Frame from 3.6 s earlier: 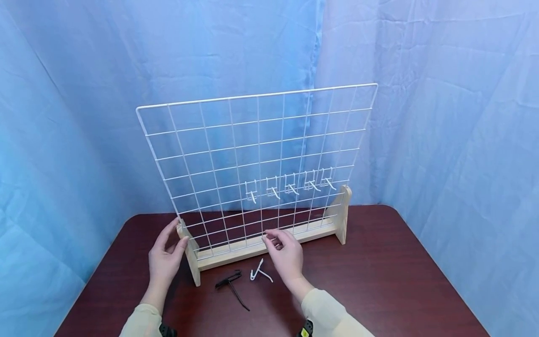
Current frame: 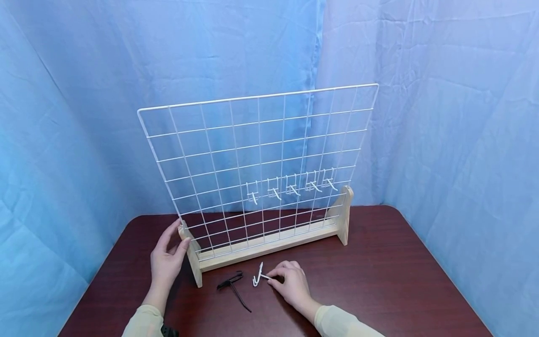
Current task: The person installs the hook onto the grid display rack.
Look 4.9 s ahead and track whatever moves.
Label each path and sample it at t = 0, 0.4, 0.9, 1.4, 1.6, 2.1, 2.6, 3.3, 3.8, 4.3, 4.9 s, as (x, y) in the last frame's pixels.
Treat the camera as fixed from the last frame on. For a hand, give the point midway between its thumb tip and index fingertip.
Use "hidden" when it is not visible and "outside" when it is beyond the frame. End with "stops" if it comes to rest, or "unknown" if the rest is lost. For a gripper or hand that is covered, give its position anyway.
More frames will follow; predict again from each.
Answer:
white metal hook: (261, 275) (261, 277) (261, 276) (260, 275) (260, 275) (260, 271) (259, 259) (254, 238) (248, 225) (241, 214) (236, 204)
right hand: (272, 276) (273, 275) (272, 272) (269, 269) (269, 269) (269, 264) (267, 254) (263, 236) (259, 227) (251, 216) (244, 208)

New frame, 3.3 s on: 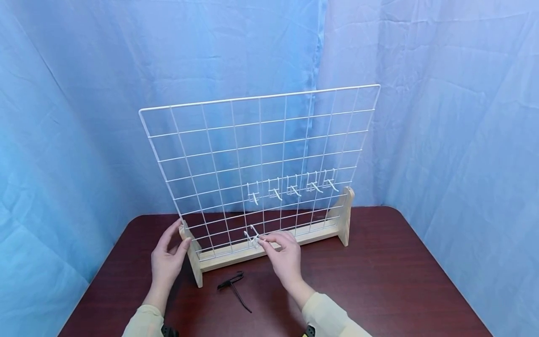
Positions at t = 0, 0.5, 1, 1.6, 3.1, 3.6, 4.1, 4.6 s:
white metal hook: (254, 239) (249, 225) (242, 215) (237, 204) (230, 199) stops
right hand: (264, 237) (260, 228) (252, 216) (245, 208) (234, 201) (234, 207) (237, 216) (239, 234)

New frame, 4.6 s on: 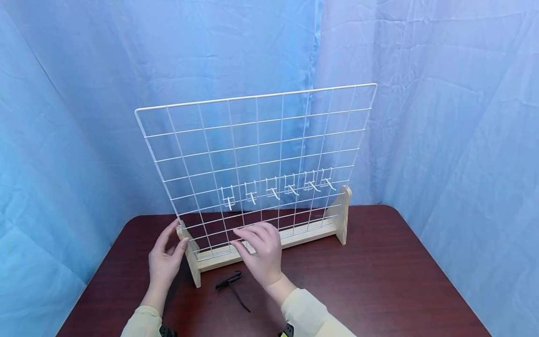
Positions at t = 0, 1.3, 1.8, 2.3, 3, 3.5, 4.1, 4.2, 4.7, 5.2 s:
right hand: (237, 234) (240, 272) (239, 283) (240, 290) (240, 293) (242, 296) (244, 294) (244, 294) (247, 293) (247, 290)

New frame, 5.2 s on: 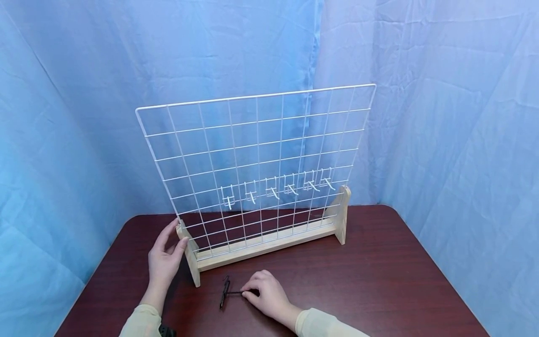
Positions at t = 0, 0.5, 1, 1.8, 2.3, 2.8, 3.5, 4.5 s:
black metal hook: (229, 293) (229, 292) (232, 293) (246, 278) (257, 259) (274, 242) (296, 226) (310, 210)
right hand: (247, 290) (246, 287) (247, 279) (258, 264) (269, 250) (288, 235) (310, 221) (322, 211)

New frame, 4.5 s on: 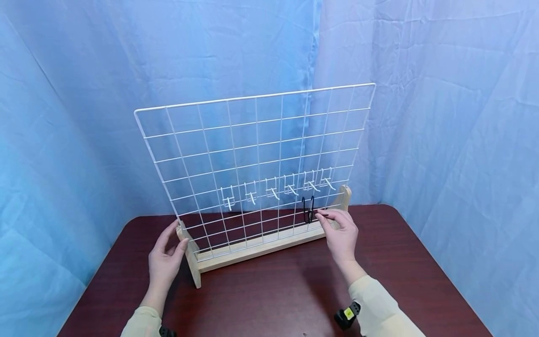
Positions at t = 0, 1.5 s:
right hand: (323, 211) (318, 221)

